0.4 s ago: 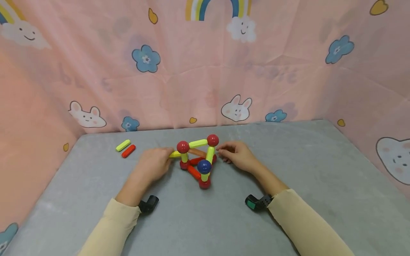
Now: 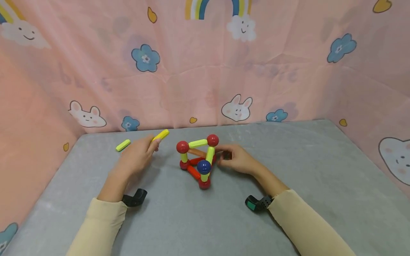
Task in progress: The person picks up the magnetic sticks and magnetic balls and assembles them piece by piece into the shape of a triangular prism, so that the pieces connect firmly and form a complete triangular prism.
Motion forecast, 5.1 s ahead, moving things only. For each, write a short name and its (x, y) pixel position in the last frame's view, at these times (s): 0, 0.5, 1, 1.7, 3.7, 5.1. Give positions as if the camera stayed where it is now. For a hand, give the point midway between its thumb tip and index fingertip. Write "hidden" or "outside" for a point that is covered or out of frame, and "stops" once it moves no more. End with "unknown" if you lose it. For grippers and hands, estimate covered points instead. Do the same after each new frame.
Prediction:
long yellow magnetic stick: (159, 137) (168, 145) (188, 157) (194, 171) stops
short red magnetic stick: (128, 150) (128, 150) (128, 150) (128, 150) hidden (190, 161)
left hand: (166, 144) (176, 143) (195, 155) (201, 170) unknown

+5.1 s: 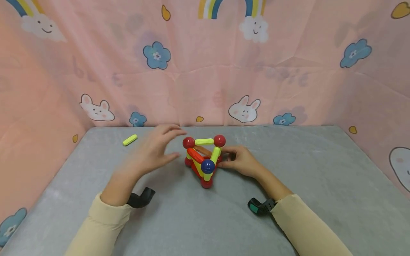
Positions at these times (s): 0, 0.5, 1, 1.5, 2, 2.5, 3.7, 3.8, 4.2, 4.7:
short lime magnetic stick: (130, 140) (130, 144) (140, 135) (214, 132) (219, 147) (219, 152) (218, 149) stops
left hand: (187, 144) (137, 148) (152, 136) (222, 132) (225, 152) (221, 158) (223, 154) stops

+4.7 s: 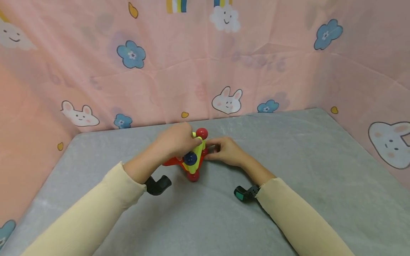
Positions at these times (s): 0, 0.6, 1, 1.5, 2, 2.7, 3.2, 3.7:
long yellow magnetic stick: (185, 166) (185, 166) (185, 166) (185, 166) (185, 166) (176, 155) (181, 142) (182, 133)
short red magnetic stick: (172, 162) (172, 159) (173, 157) (178, 149) (179, 147) (176, 149) (176, 137) (176, 129)
short lime magnetic stick: (197, 142) (196, 145) (197, 145) (197, 145) (197, 145) (194, 151) (187, 147) (185, 137)
magnetic ball-and-stick prism frame: (191, 155) (191, 155) (191, 155) (191, 155) (191, 155) (189, 155) (187, 149) (186, 140)
left hand: (202, 145) (201, 162) (185, 161) (186, 151) (181, 142) (184, 142) (182, 140) (182, 147)

